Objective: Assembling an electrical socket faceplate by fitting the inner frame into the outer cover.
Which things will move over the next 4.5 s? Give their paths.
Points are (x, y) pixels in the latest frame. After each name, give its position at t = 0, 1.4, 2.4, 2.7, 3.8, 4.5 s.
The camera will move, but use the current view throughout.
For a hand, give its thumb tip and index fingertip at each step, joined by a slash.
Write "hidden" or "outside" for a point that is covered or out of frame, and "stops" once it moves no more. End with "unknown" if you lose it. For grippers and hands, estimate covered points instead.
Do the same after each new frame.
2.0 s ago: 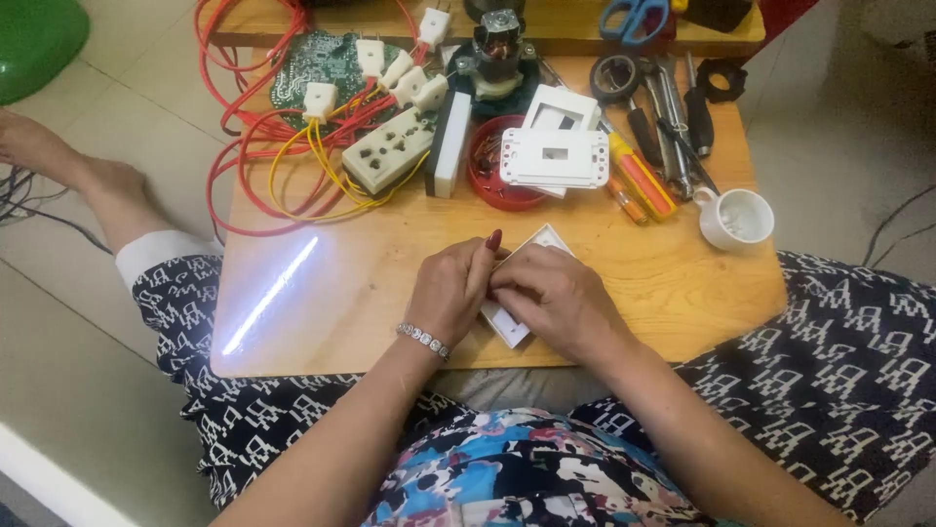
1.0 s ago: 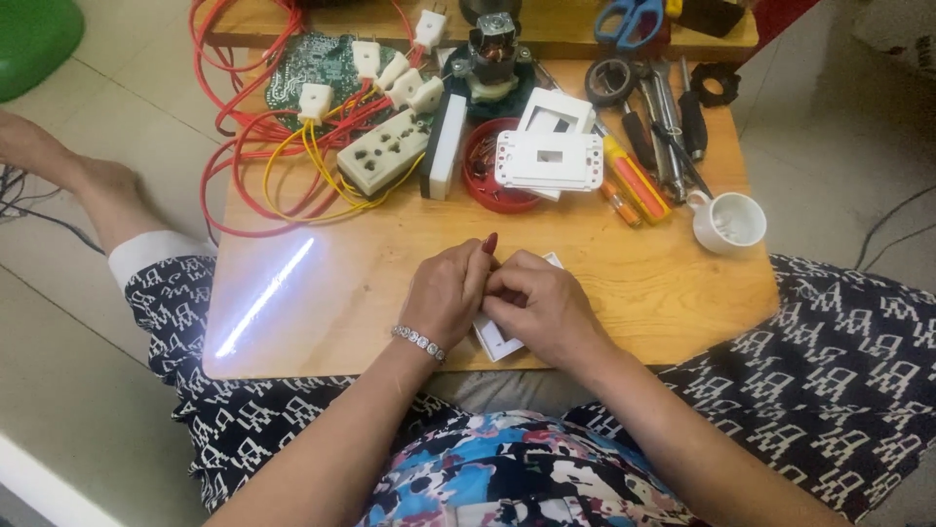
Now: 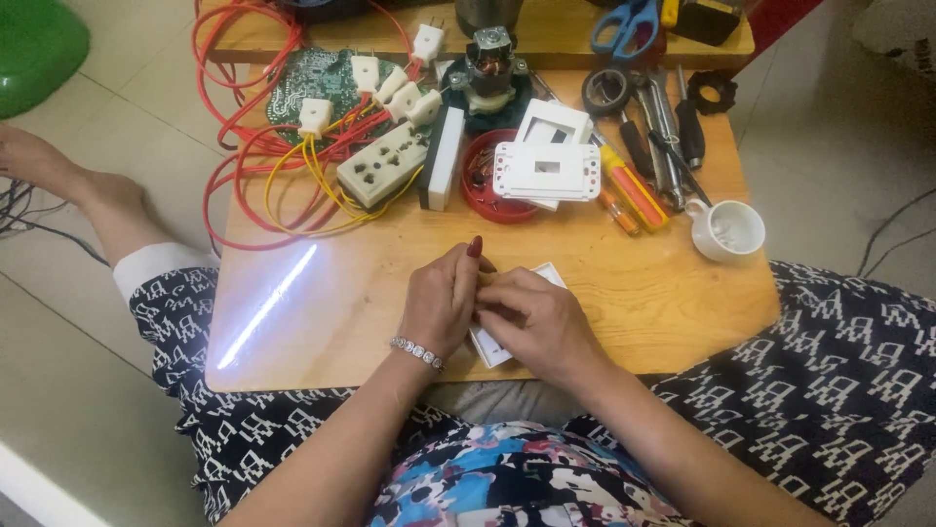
white rectangular faceplate cover frame: (519, 313) (532, 306) (524, 291) (502, 266) (506, 210) (501, 216)
small white cotton wad: hidden hidden (481, 296) (482, 276) (511, 252) (512, 257)
left hand: (475, 241)/(490, 271) (483, 241)/(484, 273) (491, 271)/(492, 295) (469, 278)/(473, 269) (490, 259)/(489, 234) (483, 250)/(492, 242)
right hand: (477, 312)/(472, 298) (479, 303)/(488, 296) (498, 294)/(490, 286) (500, 279)/(496, 270) (525, 249)/(523, 240) (519, 266)/(517, 258)

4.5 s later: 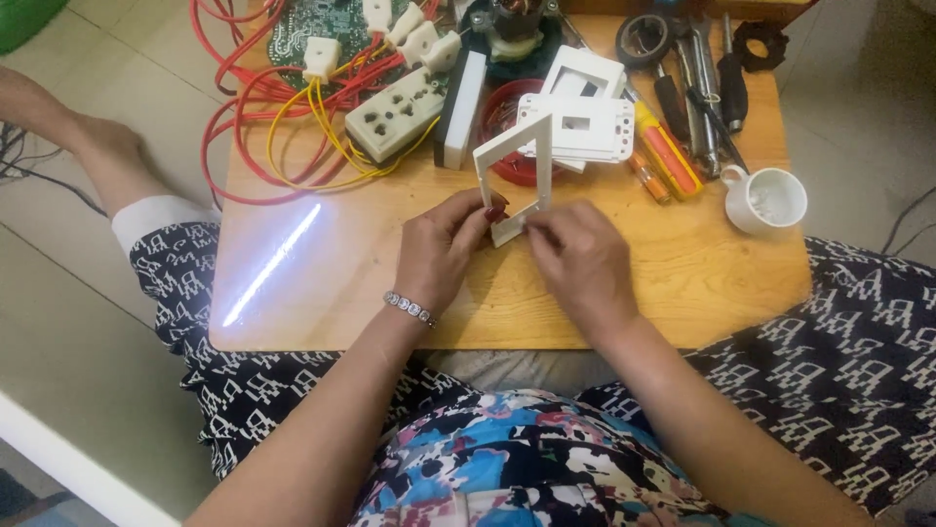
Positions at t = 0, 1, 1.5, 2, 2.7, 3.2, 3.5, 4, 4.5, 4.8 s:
white rectangular faceplate cover frame: (515, 177) (516, 179) (519, 177) (519, 176) (520, 179) (513, 177) (510, 181) (513, 189) (530, 220) (534, 235)
small white cotton wad: (525, 222) (536, 211) (521, 212) (524, 209) (529, 205) (527, 211) (511, 202) (505, 225) (512, 208) (506, 215)
left hand: (495, 213)/(505, 205) (496, 214)/(503, 205) (496, 218)/(503, 200) (493, 216)/(502, 200) (497, 217)/(506, 200) (494, 219)/(501, 191) (494, 218)/(457, 142) (490, 222)/(461, 144) (501, 219)/(497, 170) (497, 214)/(504, 186)
right hand: (532, 232)/(530, 223) (539, 216)/(544, 208) (530, 215)/(530, 211) (508, 227)/(510, 219) (536, 208)/(538, 202) (538, 210)/(535, 202) (521, 207)/(516, 193) (517, 226)/(502, 206) (517, 216)/(511, 191) (518, 221)/(519, 204)

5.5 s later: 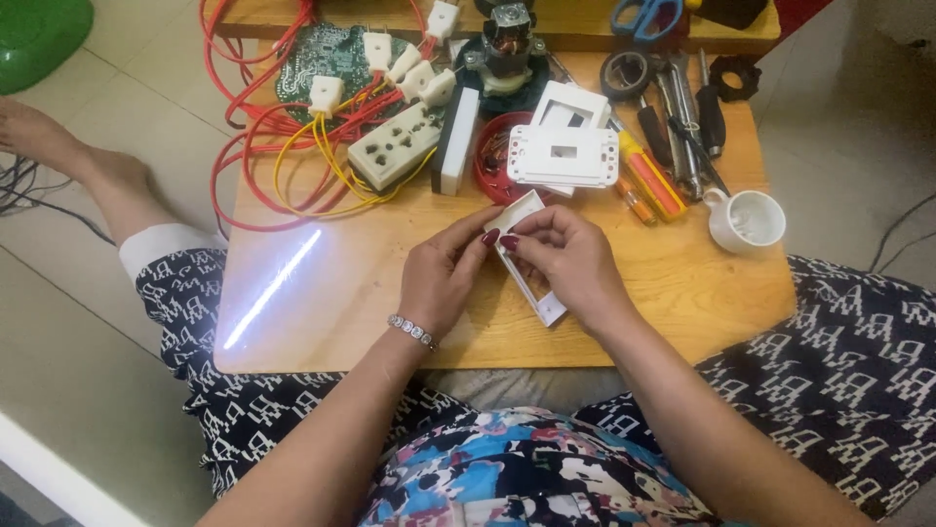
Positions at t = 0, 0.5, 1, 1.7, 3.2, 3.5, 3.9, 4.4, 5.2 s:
white rectangular faceplate cover frame: (529, 258) (526, 262) (526, 283) (522, 297) (518, 279) (515, 286) (520, 287) (523, 284) (573, 299)
small white cotton wad: (503, 243) (507, 265) (492, 264) (491, 249) (490, 248) (491, 250) (492, 252) (504, 242) (543, 222)
left hand: (489, 237)/(499, 208) (485, 233)/(495, 209) (486, 232)/(497, 221) (484, 233)/(496, 227) (477, 233)/(487, 220) (478, 231)/(486, 226) (481, 233)/(487, 229) (484, 235)/(489, 227) (506, 270)/(510, 240)
right hand: (514, 250)/(516, 235) (522, 272)/(516, 259) (502, 264)/(501, 245) (484, 255)/(495, 243) (503, 256)/(493, 248) (487, 265)/(484, 257) (502, 260)/(498, 250) (513, 249)/(511, 242) (544, 232)/(547, 221)

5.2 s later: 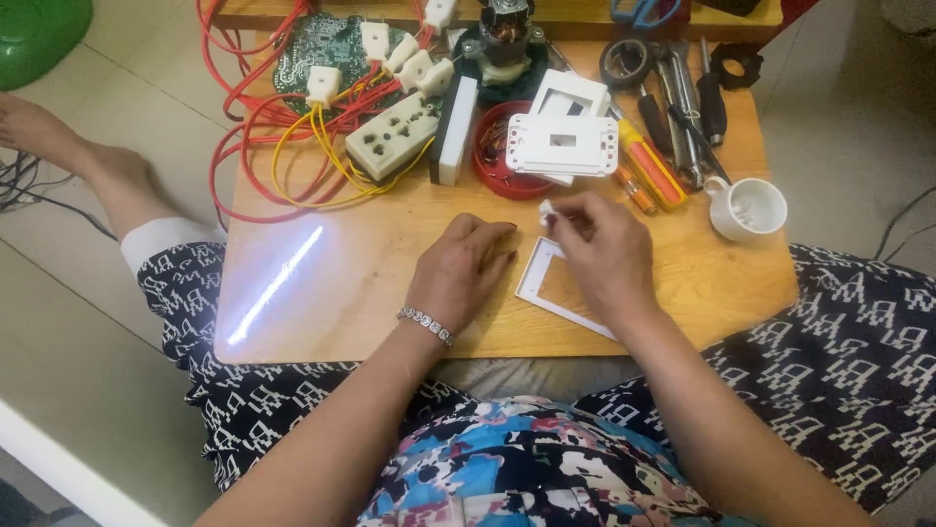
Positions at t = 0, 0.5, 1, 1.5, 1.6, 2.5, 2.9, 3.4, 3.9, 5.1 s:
white rectangular faceplate cover frame: (575, 290) (583, 291) (559, 266) (551, 248) stops
small white cotton wad: (546, 212) (578, 232) (564, 234) (539, 235) (535, 241) (544, 225) (527, 232) (581, 215) (578, 220) (541, 223)
left hand: (507, 261)/(512, 230) (550, 281)/(548, 222) (539, 311)/(515, 218) (532, 288)/(505, 208) (541, 286)/(507, 206) (541, 285)/(502, 217) (542, 287)/(504, 220) (537, 282)/(499, 216) stops
right hand: (546, 222)/(549, 211) (589, 239)/(579, 222) (570, 246)/(566, 219) (549, 244)/(549, 225) (547, 250)/(545, 234) (547, 233)/(547, 224) (535, 237)/(536, 231) (581, 219)/(587, 207) (578, 232)/(581, 214) (541, 235)/(545, 227)

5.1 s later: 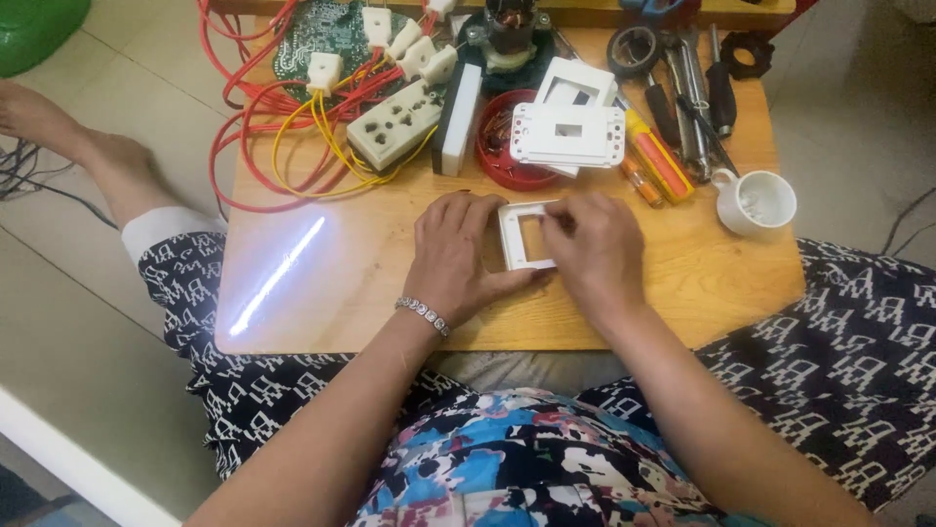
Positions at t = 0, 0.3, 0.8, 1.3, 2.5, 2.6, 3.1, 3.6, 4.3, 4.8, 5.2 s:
white rectangular faceplate cover frame: (553, 233) (555, 236) (561, 247) (562, 247) (563, 259) (549, 270) (518, 276) (523, 268) (551, 255) stops
small white cotton wad: (544, 212) (531, 215) (522, 215) (532, 219) (588, 207) (563, 211) (559, 230) (599, 225) (606, 207) (573, 206) (567, 200)
left hand: (540, 275)/(503, 202) (538, 277)/(506, 205) (544, 285)/(513, 214) (544, 285)/(511, 214) (538, 257)/(517, 240) (526, 251)/(521, 221) (500, 240)/(507, 209) (571, 310)/(539, 215) (526, 244)/(533, 220) (528, 248)/(533, 226) (527, 250)/(531, 228)
right hand: (544, 224)/(549, 216) (535, 227)/(537, 221) (533, 223)/(531, 213) (541, 222)/(539, 212) (599, 207)/(587, 198) (575, 211)/(560, 201) (564, 231)/(559, 224) (608, 229)/(602, 217) (620, 210)/(617, 194) (581, 207)/(576, 196) (569, 204)/(570, 197)

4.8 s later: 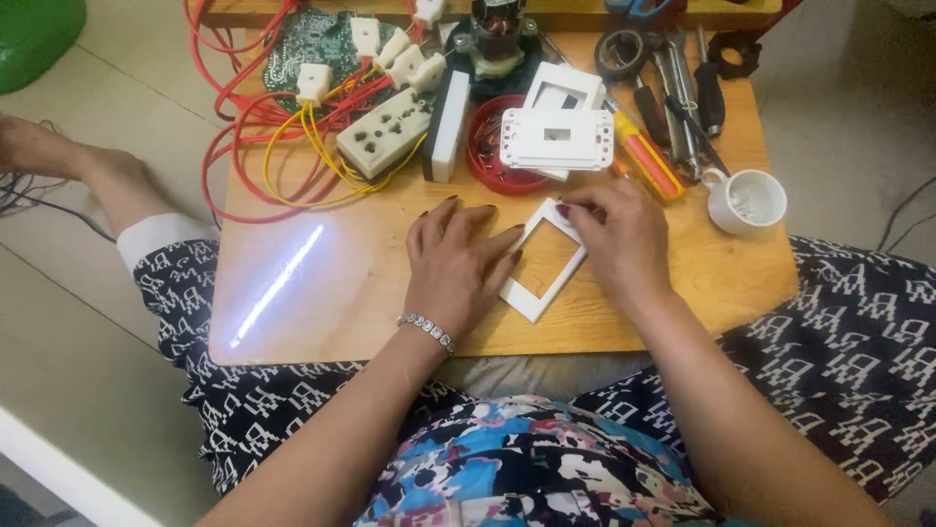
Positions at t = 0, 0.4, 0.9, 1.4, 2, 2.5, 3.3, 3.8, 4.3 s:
small white cotton wad: (562, 211) (555, 205) (593, 218) (612, 204) (529, 208) (541, 199) (539, 193) (530, 206) hidden
left hand: (517, 253)/(523, 231) (517, 255)/(520, 233) (520, 250)/(514, 235) (520, 232)/(517, 213) (536, 233)/(523, 189) (523, 235)/(518, 204) (518, 246)/(520, 204) (522, 244)/(529, 205) (526, 244)/(539, 213)
right hand: (569, 212)/(565, 201) (558, 208)/(559, 202) (600, 217)/(600, 209) (622, 200)/(613, 190) (538, 208)/(530, 188) (535, 214)/(526, 183) (554, 203)/(541, 187) (541, 207)/(516, 182) (529, 211)/(513, 196)

